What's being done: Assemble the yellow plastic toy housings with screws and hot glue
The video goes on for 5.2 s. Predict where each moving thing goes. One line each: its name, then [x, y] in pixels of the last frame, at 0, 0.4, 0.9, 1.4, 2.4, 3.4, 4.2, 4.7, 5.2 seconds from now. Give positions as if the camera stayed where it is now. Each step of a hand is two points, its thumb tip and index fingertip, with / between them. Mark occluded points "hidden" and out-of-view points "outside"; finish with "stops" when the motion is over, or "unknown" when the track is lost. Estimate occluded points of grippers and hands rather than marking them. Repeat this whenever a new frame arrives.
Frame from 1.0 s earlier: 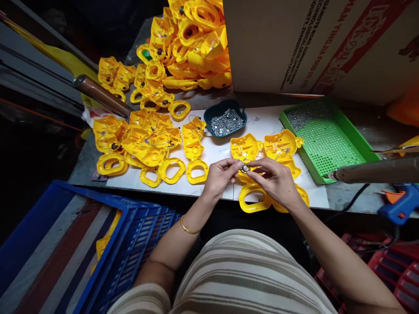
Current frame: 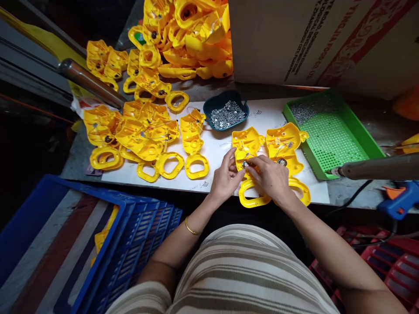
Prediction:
yellow toy housing with ring handle: [249, 166] [249, 167] [249, 166] [246, 170] [248, 172] [246, 175] [244, 174] stops
left hand: [243, 171]/[236, 148] [240, 171]/[237, 149] [244, 169]/[238, 149] [240, 174]/[233, 153] [253, 161]/[250, 160] [255, 162]/[253, 163] [238, 164]/[233, 147] [245, 189]/[230, 161] [242, 191]/[233, 161]
right hand: [247, 166]/[248, 163] [248, 168]/[247, 164] [250, 166]/[247, 168] [273, 174]/[274, 172] [275, 157]/[272, 169] [261, 168]/[257, 169] [258, 171]/[255, 169] [249, 180]/[248, 179] [249, 183]/[247, 181]

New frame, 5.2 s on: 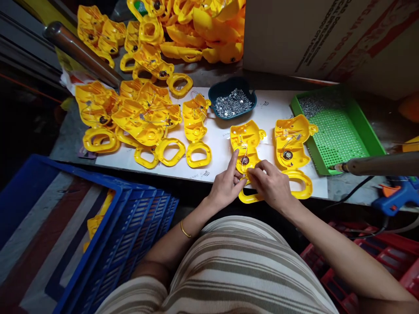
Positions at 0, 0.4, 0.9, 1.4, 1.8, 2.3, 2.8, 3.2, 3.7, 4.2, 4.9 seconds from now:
left hand: [243, 181]/[237, 151] [244, 181]/[237, 150] [244, 184]/[240, 152] [247, 179]/[237, 150] [252, 166]/[249, 160] [245, 152]/[246, 150] [246, 149]/[243, 154] [247, 155]/[245, 160] [246, 159]/[247, 164] [251, 163]/[247, 168] [257, 155]/[263, 136]
right hand: [251, 174]/[249, 173] [254, 188]/[247, 174] [254, 155]/[251, 148] [255, 147]/[253, 149] [254, 147]/[252, 149] [250, 149]/[247, 152] [257, 153]/[254, 155] [251, 154]/[248, 158] [250, 150]/[249, 153] [260, 145]/[261, 150] [262, 145]/[262, 148]

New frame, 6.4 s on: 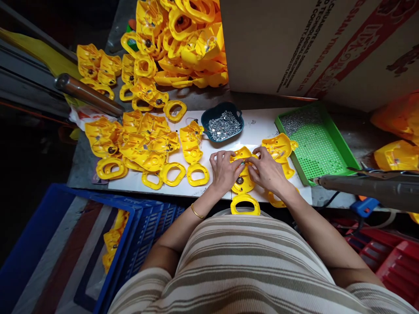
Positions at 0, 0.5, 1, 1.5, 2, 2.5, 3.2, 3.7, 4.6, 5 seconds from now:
grey electric screwdriver: [372, 186] [372, 186] [372, 186] [372, 186] [405, 148] [395, 149] [394, 146] [402, 172] [312, 153] [299, 151]
right hand: [250, 166]/[246, 162] [249, 165]/[245, 161] [249, 165]/[246, 161] [367, 217]/[378, 214] [366, 153]/[365, 134] [353, 140]/[343, 130] [351, 138]/[349, 137] [342, 165]/[329, 158] [263, 161]/[261, 158] [255, 162]/[259, 155]

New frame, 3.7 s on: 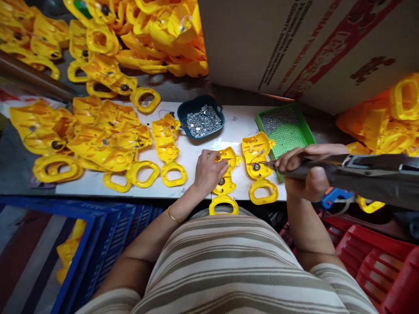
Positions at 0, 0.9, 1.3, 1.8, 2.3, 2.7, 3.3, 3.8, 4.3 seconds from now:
yellow toy housing with ring handle: [224, 181] [222, 181] [223, 182] [219, 182] [213, 178] stops
yellow toy housing with ring handle: [259, 167] [259, 167] [259, 167] [259, 167] [258, 166] [255, 168] [249, 173] stops
grey electric screwdriver: [357, 174] [292, 153] [280, 151] [270, 155] [349, 163] [325, 166] [330, 186] [382, 188] [387, 180]
left hand: [226, 165]/[226, 163] [228, 168]/[226, 166] [228, 166]/[226, 166] [224, 165]/[224, 164] [248, 158]/[249, 146] [258, 156]/[256, 153] [259, 158]/[254, 160] [258, 158]/[258, 158] [258, 159]/[259, 158]
right hand: [310, 168]/[300, 160] [239, 162]/[238, 159] [231, 162]/[236, 155] [239, 168]/[241, 152] [309, 159]/[313, 151] [293, 164]/[294, 153] [294, 182]/[297, 170] [338, 176]/[342, 164] [342, 163]/[343, 154]

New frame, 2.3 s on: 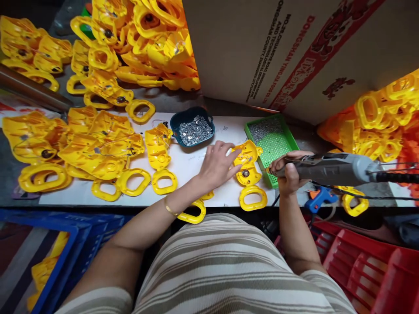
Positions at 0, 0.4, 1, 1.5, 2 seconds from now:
yellow toy housing with ring handle: [248, 173] [246, 174] [240, 179] stops
grey electric screwdriver: [327, 168] [311, 171] [318, 189] [367, 187] [373, 178]
left hand: [237, 164]/[238, 153] [247, 163]/[246, 160] [248, 164]/[245, 167] [247, 165]/[248, 165] [248, 166]/[248, 165]
right hand: [288, 164]/[292, 157] [276, 169]/[277, 160] [277, 186]/[280, 174] [313, 179]/[316, 169] [317, 168]/[318, 160]

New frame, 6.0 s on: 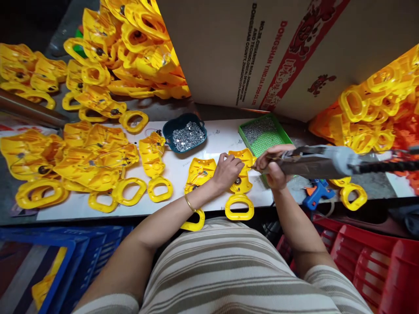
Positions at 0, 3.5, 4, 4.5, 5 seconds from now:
yellow toy housing with ring handle: [241, 181] [224, 182] stops
grey electric screwdriver: [313, 162] hidden hidden hidden [308, 195]
left hand: [241, 166]/[242, 168] [181, 139]/[187, 137] [191, 137]/[187, 137] [188, 137]/[193, 135] [235, 194]/[238, 184]

